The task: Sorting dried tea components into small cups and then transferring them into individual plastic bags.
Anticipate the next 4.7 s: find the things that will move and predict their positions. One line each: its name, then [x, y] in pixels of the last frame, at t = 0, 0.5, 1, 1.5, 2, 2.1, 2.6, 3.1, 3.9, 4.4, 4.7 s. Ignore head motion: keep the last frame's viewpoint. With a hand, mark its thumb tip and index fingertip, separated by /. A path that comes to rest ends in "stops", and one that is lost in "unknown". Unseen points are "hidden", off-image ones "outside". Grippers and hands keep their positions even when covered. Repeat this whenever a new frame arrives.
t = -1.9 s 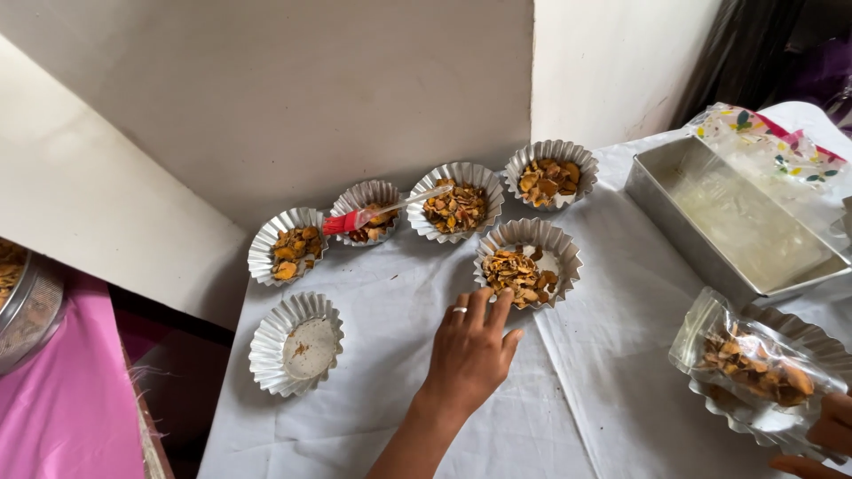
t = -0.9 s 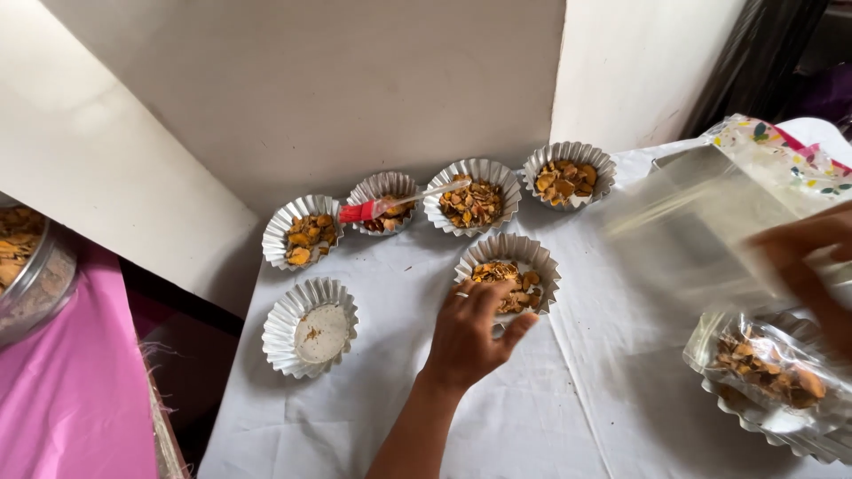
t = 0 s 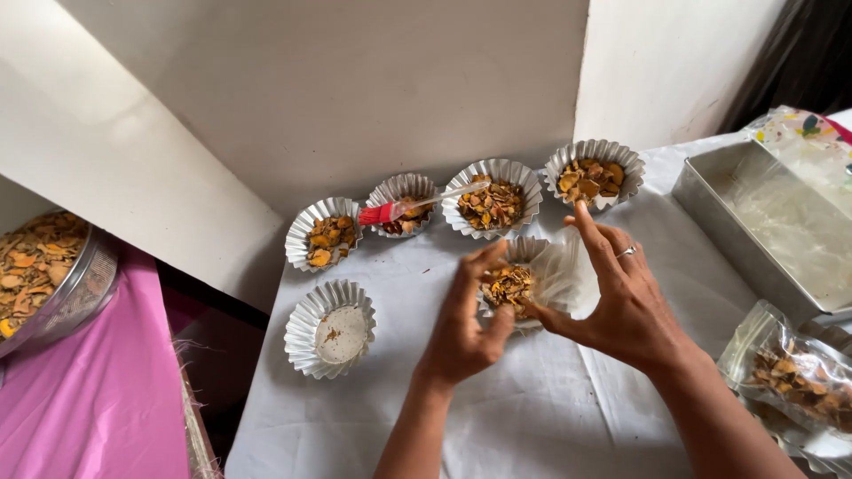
clear plastic zip bag: [552, 277] [550, 268] [570, 244] [565, 259] [570, 260] [567, 260] [549, 275] [554, 271] [575, 246] [564, 262] [562, 265]
dried orange-brown tea slices: [510, 289] [510, 289] [510, 289] [544, 291] [535, 298] [528, 295] [521, 302] [537, 298] [537, 298] [537, 285] [520, 254]
left hand: [518, 310]/[509, 249] [559, 294]/[556, 285] [504, 263]/[497, 239] [516, 302]/[520, 287] [526, 275]/[522, 276] [515, 263]/[517, 261] [530, 257]/[522, 248] [532, 250]/[531, 227] [529, 287]/[521, 261] [529, 298]/[522, 279] [533, 258]/[521, 246]
right hand: [532, 312]/[580, 207] [533, 317]/[555, 225] [564, 279]/[586, 210] [564, 287]/[570, 216] [565, 289]/[573, 216] [565, 291]/[573, 216] [541, 310]/[542, 237] [537, 302]/[555, 227] [551, 274]/[591, 209] [555, 292]/[571, 221] [555, 300]/[569, 224]

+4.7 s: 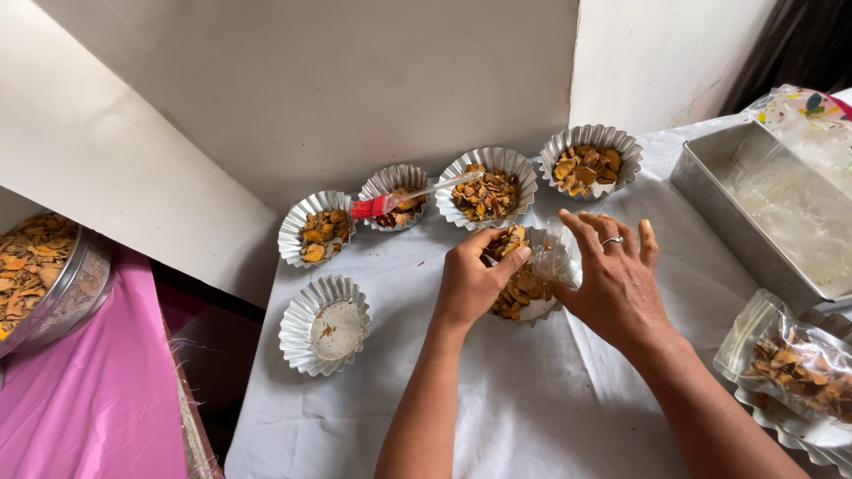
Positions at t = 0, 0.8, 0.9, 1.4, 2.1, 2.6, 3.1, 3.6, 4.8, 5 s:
dried orange-brown tea slices: [510, 247] [509, 246] [512, 248] [516, 248] [522, 261] [548, 266] [557, 251] [551, 255] [546, 251] [557, 255]
left hand: [528, 248]/[516, 236] [519, 249]/[512, 233] [519, 254]/[513, 236] [511, 248]/[521, 235] [518, 244]/[529, 236] [541, 253]/[549, 249] [530, 285]/[520, 258] [523, 297]/[518, 278] [530, 249]/[534, 227] [541, 258]/[547, 227]
right hand: [551, 290]/[565, 213] [529, 292]/[547, 217] [529, 293]/[547, 218] [528, 288]/[550, 214] [525, 288]/[548, 215] [533, 283]/[557, 207] [544, 271]/[570, 201] [533, 282]/[558, 207] stops

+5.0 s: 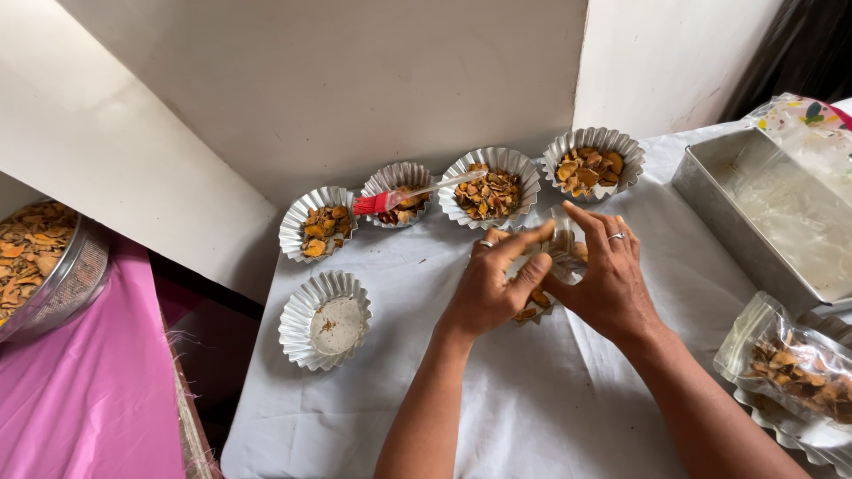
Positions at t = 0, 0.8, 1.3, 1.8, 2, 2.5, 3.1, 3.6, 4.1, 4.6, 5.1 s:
clear plastic zip bag: [564, 246] [556, 246] [557, 245] [550, 253] [548, 253] [545, 254] [551, 251] [565, 246] [571, 237] [568, 241] [558, 247]
dried orange-brown tea slices: [564, 253] [554, 249] [555, 247] [545, 250] [544, 251] [545, 252] [552, 251] [563, 246] [570, 237] [568, 241] [559, 248]
left hand: [547, 256]/[553, 226] [496, 302]/[498, 303] [510, 262]/[500, 263] [524, 234]/[515, 239] [524, 237]/[513, 236] [517, 249]/[523, 233] [532, 248]/[534, 246] [540, 251]/[543, 233] [509, 291]/[517, 285] [514, 305]/[511, 282] [515, 292]/[516, 292]
right hand: [540, 277]/[567, 206] [537, 278]/[565, 202] [537, 278]/[564, 205] [529, 284]/[552, 212] [528, 287]/[550, 215] [525, 287]/[547, 216] [529, 281]/[558, 212] [541, 274]/[572, 209] [542, 260]/[586, 195] [546, 268]/[582, 200] [545, 278]/[567, 203]

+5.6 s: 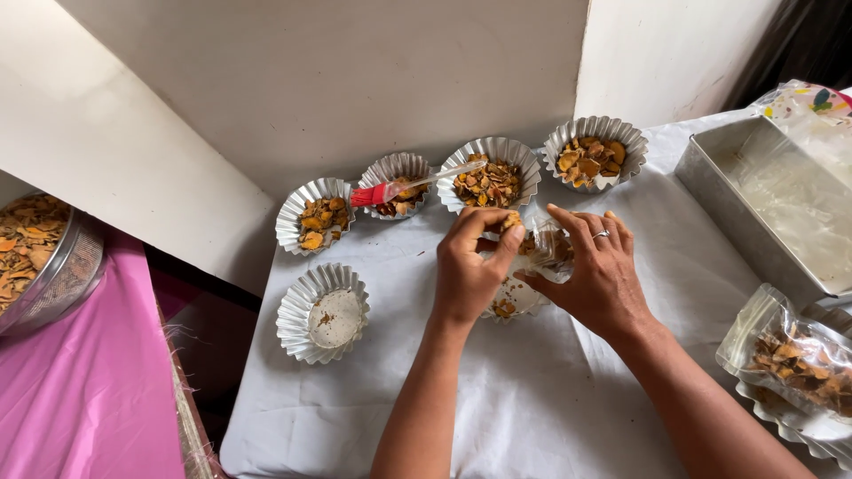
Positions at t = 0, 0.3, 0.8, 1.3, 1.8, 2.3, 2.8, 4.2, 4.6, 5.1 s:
clear plastic zip bag: [547, 246] [544, 246] [547, 244] [558, 235] [552, 241] [547, 244] [554, 240] [566, 232] stops
dried orange-brown tea slices: [547, 247] [547, 249] [551, 246] [558, 239] [551, 242] [547, 245] [553, 242] [565, 233] stops
left hand: [516, 225]/[509, 216] [522, 231]/[520, 217] [537, 258]/[530, 249] [505, 280]/[503, 276] [496, 293]/[506, 290] [513, 232]/[516, 228] [493, 295]/[492, 284] [472, 261]/[476, 253] [486, 289]/[491, 285] [488, 281]/[493, 281]
right hand: [530, 282]/[551, 206] [528, 281]/[550, 208] [533, 275]/[557, 205] [536, 261]/[573, 191] [527, 268]/[561, 197] [527, 273]/[555, 199] [530, 268]/[563, 194] [535, 259]/[582, 187] stops

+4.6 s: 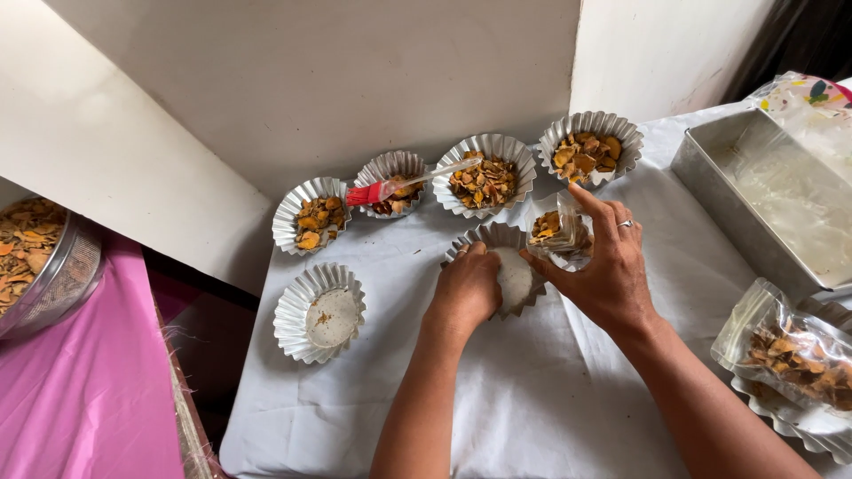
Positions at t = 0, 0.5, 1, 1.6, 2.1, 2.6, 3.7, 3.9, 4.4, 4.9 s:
clear plastic zip bag: [560, 229] [556, 231] [542, 245] [542, 247] [550, 235] [547, 240] [543, 258] stops
dried orange-brown tea slices: [558, 232] [555, 233] [539, 243] [541, 246] [549, 237] [546, 240] [547, 266] stops
left hand: [483, 285]/[488, 281] [484, 277]/[490, 277] [503, 227]/[507, 223] [512, 235]/[516, 235] [479, 273]/[484, 265] [478, 278]/[484, 276] [515, 235]/[525, 231] [532, 253]/[537, 242] [537, 248]/[533, 241] [535, 247]/[529, 236]
right hand: [528, 257]/[573, 182] [532, 258]/[570, 183] [522, 273]/[550, 196] [520, 276]/[544, 201] [528, 264]/[560, 189] [527, 267]/[555, 192] [551, 231]/[548, 222] [548, 231]/[537, 226] [559, 224]/[540, 222] [566, 220]/[551, 208]

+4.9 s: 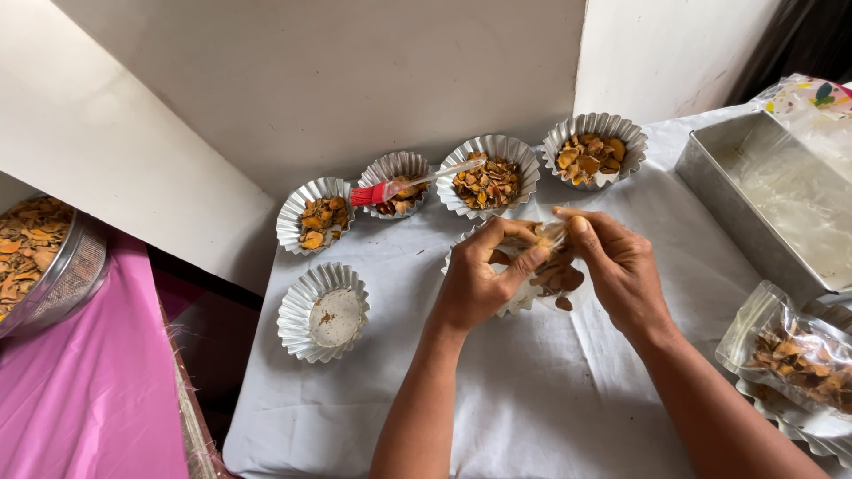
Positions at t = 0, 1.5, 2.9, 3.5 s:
clear plastic zip bag: [554, 261] [517, 201] [552, 241] [561, 246]
dried orange-brown tea slices: [556, 271] [520, 208] [563, 247] [559, 244]
left hand: [541, 249]/[535, 238] [481, 220]/[482, 219] [553, 264]/[546, 258] [573, 266]/[553, 236]
right hand: [572, 222]/[558, 210] [571, 221]/[557, 229] [537, 266]/[569, 206] [538, 271]/[585, 212]

